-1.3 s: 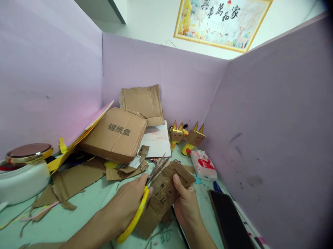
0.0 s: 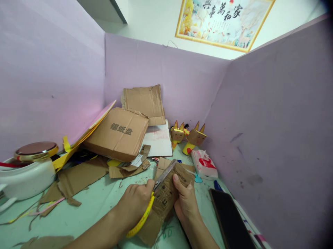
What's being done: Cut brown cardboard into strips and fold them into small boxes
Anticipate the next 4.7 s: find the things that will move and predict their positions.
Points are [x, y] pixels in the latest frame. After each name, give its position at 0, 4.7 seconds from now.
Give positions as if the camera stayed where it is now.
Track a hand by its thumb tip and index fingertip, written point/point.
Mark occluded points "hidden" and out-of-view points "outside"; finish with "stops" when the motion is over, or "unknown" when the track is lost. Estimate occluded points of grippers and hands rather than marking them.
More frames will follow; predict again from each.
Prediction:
scissors with red and yellow handles: [155, 187] [122, 162]
printed brown cardboard strip: [166, 195] [201, 149]
left hand: [149, 195]/[152, 193] [134, 158]/[131, 161]
right hand: [176, 174]/[177, 165] [183, 165]/[180, 164]

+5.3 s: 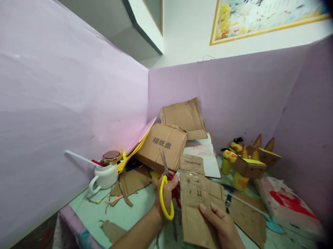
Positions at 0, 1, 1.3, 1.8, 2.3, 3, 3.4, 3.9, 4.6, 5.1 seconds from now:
scissors with red and yellow handles: [168, 176] [166, 175] [178, 182] [166, 169] [161, 165] [172, 180] [173, 179] [174, 184] [180, 183] [171, 177]
printed brown cardboard strip: [197, 203] [199, 229] [206, 235] [179, 225] [174, 211] hidden hidden hidden hidden hidden
plain creased brown cardboard strip: [217, 195] [217, 195] [217, 195] [217, 195] [206, 207] [189, 225] [193, 213] [193, 218] [204, 235] [199, 248]
left hand: [176, 175]/[174, 177] [181, 181]/[173, 174] [193, 194]/[184, 184] [178, 181]/[172, 174] [171, 176]/[167, 170] [183, 186]/[180, 182] [184, 183]/[183, 183] [186, 188]/[182, 181] [194, 191]/[187, 182] [185, 183]/[177, 176]
right hand: [201, 203]/[195, 199] [203, 207]/[203, 211] [205, 200]/[198, 195] [228, 195]/[218, 199] unknown

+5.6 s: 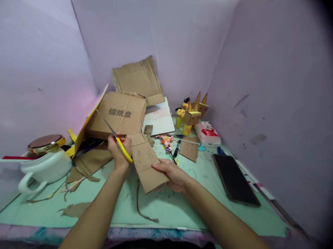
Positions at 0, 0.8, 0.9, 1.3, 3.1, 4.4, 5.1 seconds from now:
scissors with red and yellow handles: [117, 138] [141, 148] [144, 149] [118, 136] [131, 166] [129, 168] [129, 168]
plain creased brown cardboard strip: [146, 162] [157, 140] [159, 142] [146, 159] hidden [178, 157] [164, 167]
left hand: [130, 137]/[121, 134] [155, 148]/[151, 143] [155, 147]/[151, 142] [134, 136]/[127, 133] [135, 161]/[135, 156] unknown
right hand: [151, 166]/[147, 164] [160, 154]/[157, 144] [161, 154]/[157, 145] [156, 171]/[148, 163] unknown

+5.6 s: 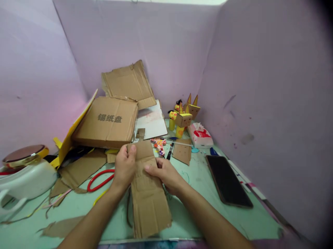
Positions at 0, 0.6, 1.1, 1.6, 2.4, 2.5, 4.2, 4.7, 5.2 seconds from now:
scissors with red and yellow handles: [107, 181] [107, 181] [107, 181] [107, 181] [107, 181] [107, 181] [126, 163] [110, 173] [110, 173]
plain creased brown cardboard strip: [148, 187] [151, 166] [159, 176] [159, 175] [162, 154] [161, 154] [175, 142] [159, 151] [158, 152]
left hand: [136, 145]/[137, 150] [144, 149]/[146, 148] [158, 166]/[157, 161] [161, 170]/[162, 160] [150, 166]/[149, 167] [148, 165]/[148, 166] [118, 176]/[130, 161] [144, 148]/[151, 156] [150, 157]/[152, 161]
right hand: [145, 166]/[142, 163] [149, 158]/[145, 155] [165, 146]/[162, 144] [168, 145]/[164, 143] [172, 139]/[167, 139] [172, 140]/[164, 142] [186, 135]/[178, 132] [171, 140]/[159, 140] [167, 144]/[157, 145]

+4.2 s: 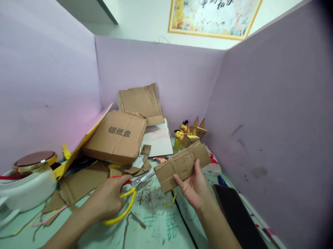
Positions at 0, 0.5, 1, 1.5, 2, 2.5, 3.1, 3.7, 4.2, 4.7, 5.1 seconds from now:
scissors with red and yellow handles: [133, 184] [115, 194] stops
plain creased brown cardboard strip: [182, 165] [166, 174] [164, 174] [160, 166] [163, 163] [168, 178] [154, 197] [148, 207] [151, 210] [154, 211] [166, 204]
left hand: [119, 197]/[134, 180] [152, 168]/[156, 177] [157, 180]/[157, 183] [153, 174]/[153, 178] [160, 187]/[154, 174] [159, 186]/[157, 183] [151, 173]/[150, 169] [149, 174]/[148, 180] [152, 172]/[149, 179] [145, 175]/[138, 177] [154, 178]/[155, 187]
right hand: [195, 159]/[186, 154] [179, 163]/[166, 160] [175, 166]/[163, 166] [162, 180]/[157, 174] [162, 181]/[158, 174] [168, 172]/[164, 168] [154, 192]/[147, 182] [148, 199]/[138, 188] [150, 195]/[142, 185] [159, 174]/[145, 180] [167, 177]/[164, 173]

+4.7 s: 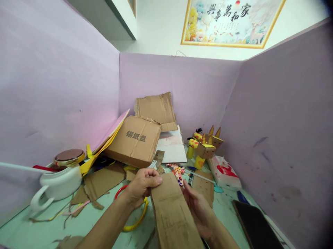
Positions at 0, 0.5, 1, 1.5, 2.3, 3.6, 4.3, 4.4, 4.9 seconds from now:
scissors with red and yellow handles: [134, 207] [134, 207] [134, 207] [134, 207] hidden [155, 184] [157, 189] stops
plain creased brown cardboard strip: [174, 218] [184, 214] [190, 199] [182, 190] [193, 175] [202, 173] [202, 172] [203, 173] [200, 174]
left hand: [164, 180]/[157, 182] [173, 184]/[173, 194] [179, 213]/[179, 211] [172, 201]/[169, 203] unknown
right hand: [178, 181]/[164, 186] [185, 185]/[181, 181] [196, 176]/[196, 168] [182, 183]/[173, 186] [197, 172]/[189, 169] [205, 171]/[196, 167] [200, 173]/[196, 165] [201, 173]/[197, 164] [198, 174]/[194, 165]

